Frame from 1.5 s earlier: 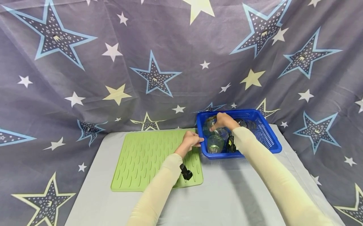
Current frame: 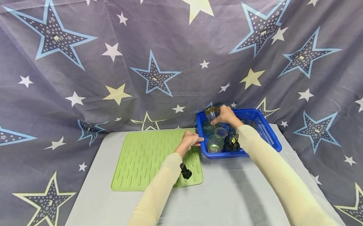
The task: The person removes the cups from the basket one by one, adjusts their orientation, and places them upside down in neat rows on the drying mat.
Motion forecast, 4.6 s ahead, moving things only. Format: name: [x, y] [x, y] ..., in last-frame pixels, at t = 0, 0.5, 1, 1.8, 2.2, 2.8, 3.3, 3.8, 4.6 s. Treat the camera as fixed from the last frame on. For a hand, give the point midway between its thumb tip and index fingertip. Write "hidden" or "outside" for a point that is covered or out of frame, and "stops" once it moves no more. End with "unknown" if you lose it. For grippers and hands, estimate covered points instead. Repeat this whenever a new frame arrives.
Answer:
amber drinking glass: [213, 116] [210, 113] [206, 114] [202, 119] [202, 119] [200, 120] [196, 120] stops
left hand: [197, 137] [197, 137] [197, 137] [196, 137] [196, 137] [185, 111] [193, 111] stops
right hand: [209, 117] [206, 114] [202, 116] [199, 119] [198, 120] [195, 121] [191, 123] [189, 125] [188, 124]

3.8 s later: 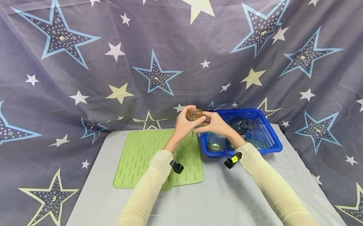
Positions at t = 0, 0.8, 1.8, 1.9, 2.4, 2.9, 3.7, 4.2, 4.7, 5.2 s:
amber drinking glass: [196, 119] [196, 119] [195, 121] [194, 121] [187, 122] [163, 120] [142, 130] [139, 134] stops
left hand: [195, 112] [196, 112] [191, 112] [191, 112] [183, 111] [161, 111] [140, 119] [138, 123] [138, 127] [138, 127]
right hand: [190, 123] [189, 123] [185, 123] [185, 123] [186, 121] [198, 128] [203, 137] [204, 138] [204, 142] [206, 144]

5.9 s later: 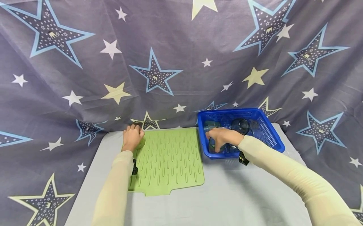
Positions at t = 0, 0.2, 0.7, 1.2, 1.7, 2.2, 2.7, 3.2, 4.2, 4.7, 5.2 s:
light green drinking glass: [216, 144] [215, 144] [215, 143] [216, 142] [217, 137] [218, 134] [217, 127] [214, 118] [208, 115] [206, 114] [205, 114]
right hand: [207, 145] [207, 146] [207, 145] [208, 142] [209, 136] [211, 133] [213, 124] [213, 114] [208, 110] stops

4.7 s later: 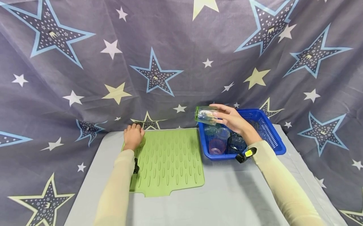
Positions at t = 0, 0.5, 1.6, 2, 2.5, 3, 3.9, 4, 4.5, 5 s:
light green drinking glass: [206, 115] [205, 115] [197, 116] [197, 118] [196, 118] [195, 118] [194, 120] [193, 122] [182, 123] [171, 124]
left hand: [136, 129] [140, 126] [185, 106] [192, 106] [191, 107] [190, 108] [192, 112] [192, 113] [182, 115] [170, 117]
right hand: [207, 110] [206, 109] [198, 111] [197, 112] [195, 112] [194, 112] [195, 116] [194, 118] [198, 129] [205, 140]

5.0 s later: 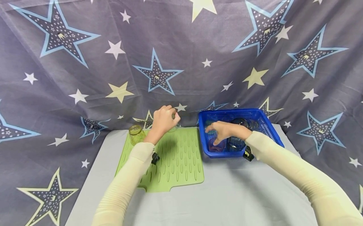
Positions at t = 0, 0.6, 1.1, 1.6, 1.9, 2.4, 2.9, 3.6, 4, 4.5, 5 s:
light green drinking glass: [171, 122] [160, 122] [156, 124] [154, 127] [153, 129] [153, 130] stops
left hand: [170, 115] [160, 115] [155, 118] [154, 121] [153, 122] [154, 123] [154, 127] stops
right hand: [205, 138] [208, 145] stops

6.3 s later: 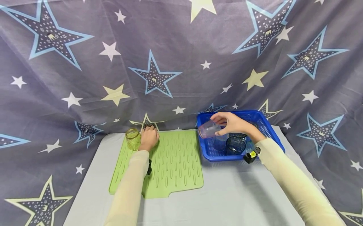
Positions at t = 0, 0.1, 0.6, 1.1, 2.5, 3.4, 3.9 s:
pink drinking glass: [209, 129] [208, 127] [205, 118] [202, 117] [200, 118] [199, 119] [195, 119]
left hand: [153, 131] [153, 132] [153, 132] [153, 132] [154, 132] [167, 113] [182, 110]
right hand: [208, 127] [209, 124] [208, 117] [205, 115] [203, 115] [202, 117] [199, 117]

